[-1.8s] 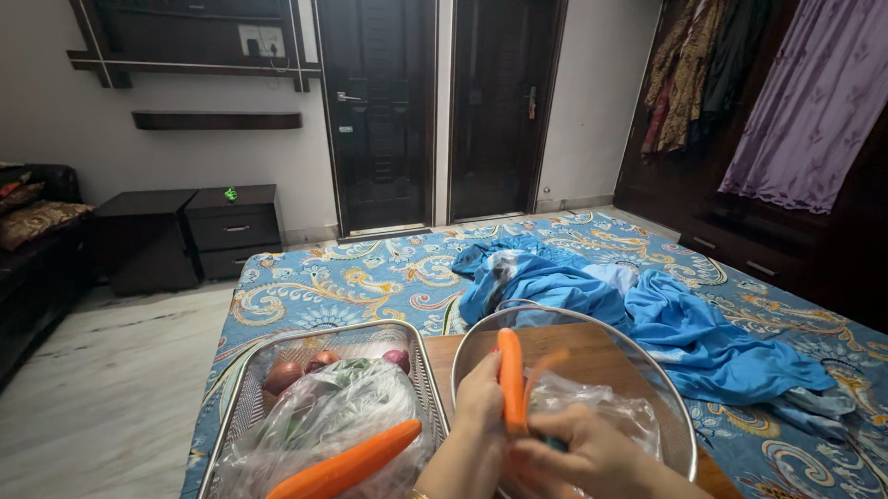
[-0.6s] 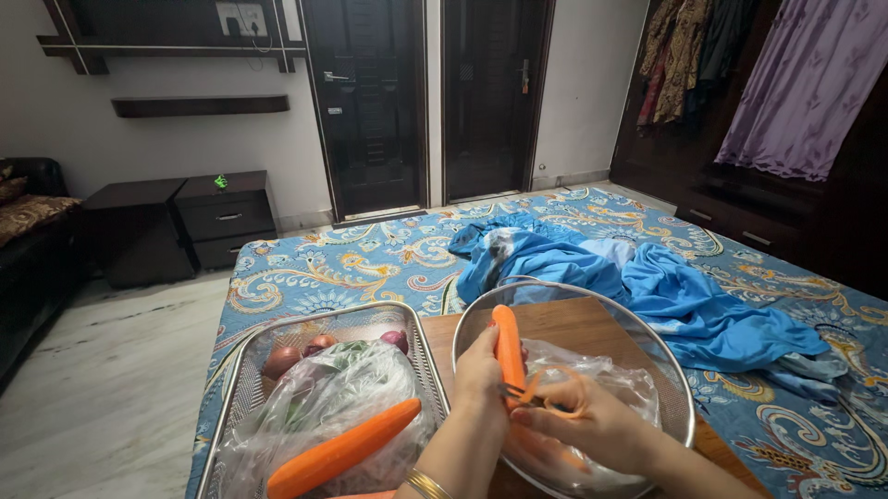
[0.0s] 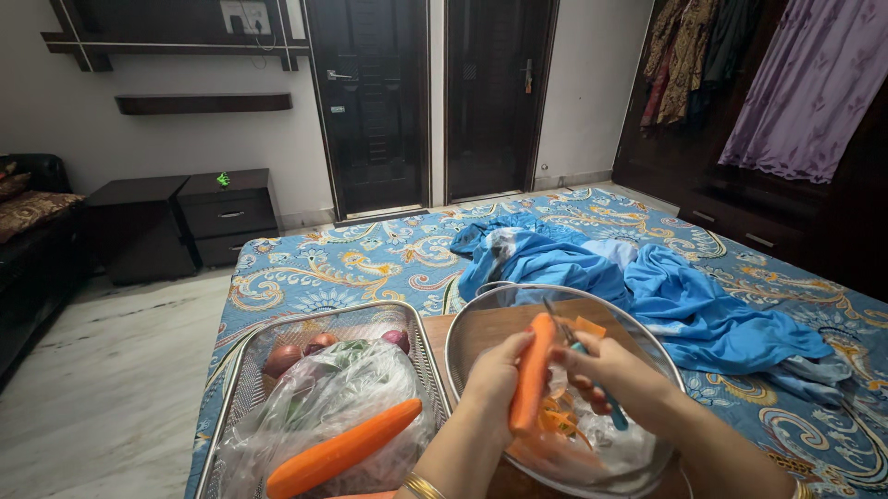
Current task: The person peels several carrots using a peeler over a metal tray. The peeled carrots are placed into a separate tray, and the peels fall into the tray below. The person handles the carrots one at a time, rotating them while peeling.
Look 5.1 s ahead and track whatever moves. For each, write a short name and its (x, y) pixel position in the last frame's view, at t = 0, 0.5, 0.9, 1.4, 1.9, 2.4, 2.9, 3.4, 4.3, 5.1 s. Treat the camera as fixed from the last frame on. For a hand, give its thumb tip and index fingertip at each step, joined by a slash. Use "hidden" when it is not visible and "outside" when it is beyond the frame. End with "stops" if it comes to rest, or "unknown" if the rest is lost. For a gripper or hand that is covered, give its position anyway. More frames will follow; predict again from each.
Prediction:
teal-handled peeler: (574, 347) (549, 396) (568, 363) (553, 394) (581, 381) (567, 371) (563, 399) (578, 364) (564, 385) (539, 412)
carrot: (533, 371) (524, 368) (525, 371) (524, 371) (528, 372) (531, 375) (511, 363) (485, 336) (279, 440) (279, 440)
carrot: hidden hidden hidden hidden hidden outside outside outside outside (386, 385)
left hand: (524, 332)/(544, 345) (512, 331)/(536, 337) (514, 334)/(536, 343) (510, 333)/(533, 343) (516, 334)/(536, 343) (522, 332)/(544, 340) (493, 325)/(506, 321) (494, 300)/(490, 286) (367, 485)/(386, 438) (380, 391)/(384, 367)
right hand: (559, 350)/(559, 362) (532, 427)/(543, 421) (552, 367)/(552, 386) (530, 435)/(539, 416) (573, 340)/(590, 402) (534, 394)/(537, 380) (556, 373)/(582, 426) (553, 386)/(573, 394) (538, 410)/(552, 408) (517, 442)/(530, 435)

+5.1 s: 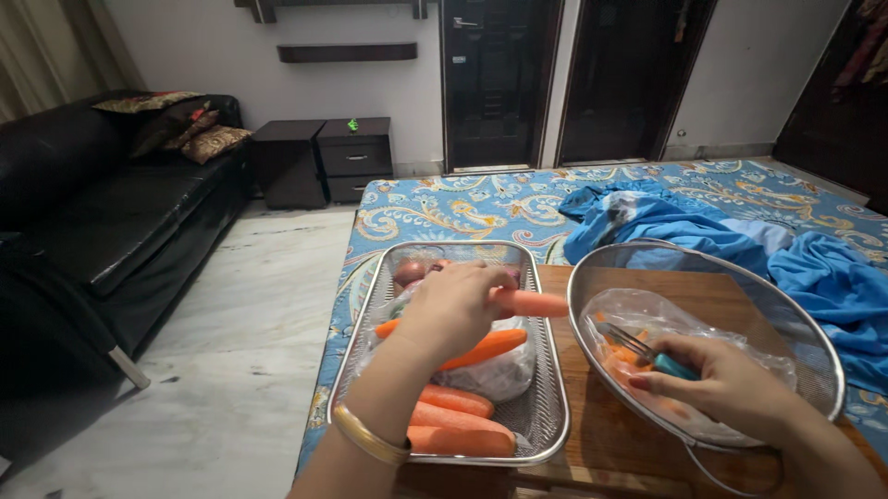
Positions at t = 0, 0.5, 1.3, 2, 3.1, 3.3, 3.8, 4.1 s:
teal-handled peeler: (656, 359) (670, 346) (729, 346) (716, 317) (685, 340) (656, 356) (724, 319) (683, 355)
carrot: (511, 301) (575, 284) (654, 313) (660, 334) (651, 325) (638, 315) (666, 336) (650, 320)
left hand: (506, 304)/(510, 286) (562, 283)/(560, 273) (646, 294)/(668, 300) (651, 307)/(677, 317) (643, 306)/(674, 313) (630, 293)/(670, 292) (661, 312)/(680, 328) (640, 301)/(673, 302)
right hand: (629, 380)/(642, 380) (650, 366)/(657, 351) (728, 307)/(702, 316) (664, 334)/(685, 331) (652, 361)/(659, 346) (646, 364)/(639, 382) (675, 325)/(693, 332) (650, 373)/(654, 368)

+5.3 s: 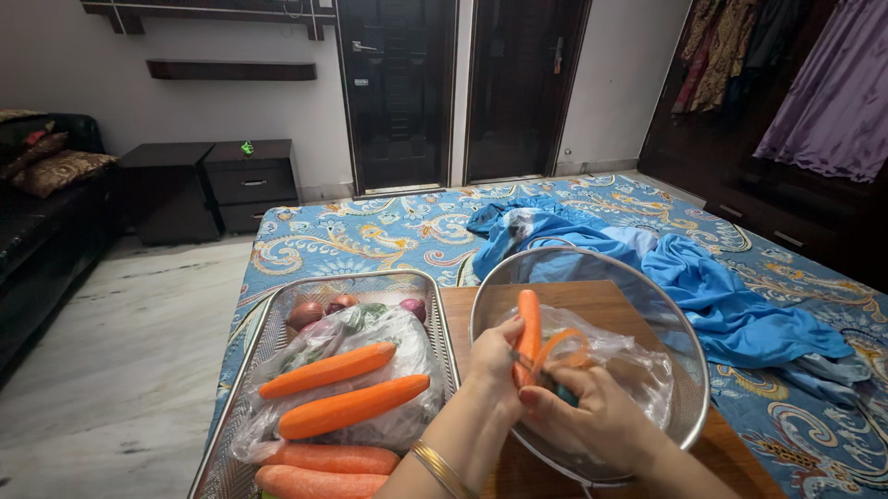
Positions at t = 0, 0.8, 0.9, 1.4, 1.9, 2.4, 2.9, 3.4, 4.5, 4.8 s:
teal-handled peeler: (547, 381) (578, 343) (563, 359) (582, 363) (586, 340) (561, 385) (586, 339) (569, 388) (590, 366) (596, 336)
carrot: (527, 340) (545, 350) (535, 347) (529, 343) (547, 356) (527, 344) (546, 357) (524, 347) (540, 352) (549, 360)
left hand: (517, 316)/(558, 315) (538, 321)/(561, 327) (529, 323)/(551, 329) (518, 319)/(539, 323) (540, 326)/(563, 336) (516, 317)/(539, 319) (540, 325)/(564, 332) (512, 320)/(538, 327) (529, 322)/(549, 326) (543, 329)/(562, 331)
right hand: (526, 398)/(533, 396) (539, 357)/(547, 342) (531, 385)/(541, 367) (579, 324)/(574, 373) (550, 352)/(563, 353) (556, 361)/(549, 394) (546, 345)/(559, 357) (553, 353)/(551, 391) (587, 324)/(586, 379) (555, 338)/(567, 348)

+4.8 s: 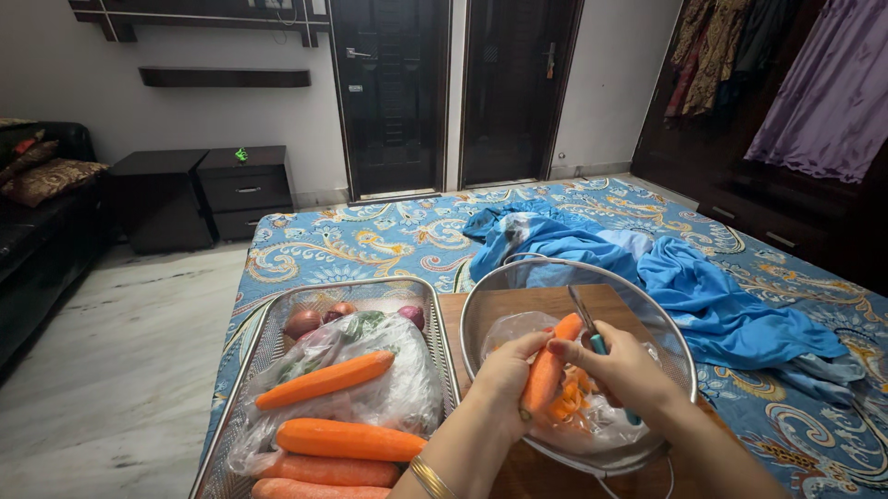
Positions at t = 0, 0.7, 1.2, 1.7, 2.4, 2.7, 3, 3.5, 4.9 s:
teal-handled peeler: (595, 340) (593, 374) (552, 394) (592, 360) (596, 347) (588, 351) (560, 357) (544, 361) (603, 340)
carrot: (549, 365) (544, 360) (530, 349) (542, 334) (357, 401) (353, 417) stops
carrot: (320, 491) (320, 491) (320, 491) (320, 491) (320, 491) outside (332, 493) (333, 477) (559, 380)
left hand: (543, 333)/(561, 335) (533, 332)/(558, 337) (519, 325)/(537, 325) (552, 325)/(556, 310) (365, 419)/(374, 391) (352, 452)/(377, 426) (350, 445)/(368, 455) (374, 459)/(367, 455) (556, 330)/(577, 349)
right hand: (555, 343)/(567, 352) (563, 341)/(575, 374) (528, 405)/(531, 413) (594, 326)/(584, 380) (568, 358)/(585, 375) (557, 361)/(575, 375) (535, 375)/(560, 379) (520, 383)/(547, 385) (574, 362)/(575, 355)

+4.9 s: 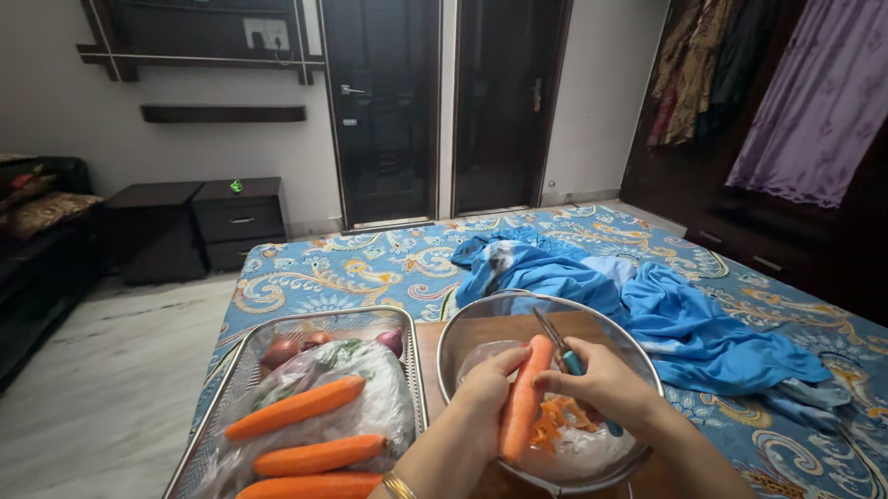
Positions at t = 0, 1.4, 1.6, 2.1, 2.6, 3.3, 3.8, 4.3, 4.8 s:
teal-handled peeler: (568, 356) (562, 354) (563, 356) (524, 399) (573, 373) (528, 402) (559, 359) (537, 394) (551, 369)
carrot: (526, 398) (519, 388) (519, 390) (501, 366) (504, 366) (497, 370) (518, 384) (510, 376) (511, 374)
left hand: (524, 347)/(545, 365) (517, 341)/(538, 355) (519, 342)/(540, 354) (483, 326)/(500, 331) (496, 325)/(515, 335) (480, 332)/(500, 333) (508, 340)/(530, 351) (493, 338)/(512, 340) (499, 334)/(525, 350)
right hand: (538, 379)/(542, 372) (534, 362)/(540, 372) (527, 375)/(538, 369) (515, 403)/(520, 431) (573, 326)/(574, 388) (515, 414)/(509, 427) (535, 361)/(543, 378) (519, 434)/(527, 395) (541, 383)/(548, 393)

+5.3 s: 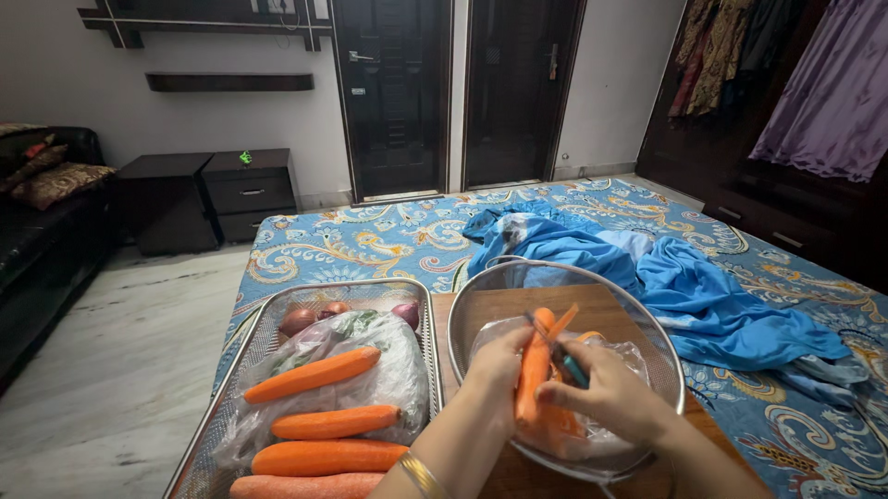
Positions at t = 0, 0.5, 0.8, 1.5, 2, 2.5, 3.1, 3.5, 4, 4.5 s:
teal-handled peeler: (566, 360) (568, 363) (590, 343) (573, 353) (579, 362) (580, 349) (556, 390) (587, 341) (567, 374) (562, 390)
left hand: (528, 329)/(555, 334) (518, 321)/(542, 330) (544, 336)/(563, 341) (525, 323)/(546, 331) (539, 328)/(560, 338) (522, 324)/(545, 330) (510, 316)/(531, 325) (529, 320)/(552, 333) (529, 322)/(552, 335) (510, 324)/(534, 331)
right hand: (540, 395)/(545, 360) (559, 374)/(545, 380) (554, 366)/(572, 361) (565, 365)/(553, 374) (553, 394)/(554, 370) (555, 367)/(561, 367) (536, 411)/(539, 406) (557, 353)/(572, 360) (541, 424)/(539, 382) (575, 386)/(577, 421)

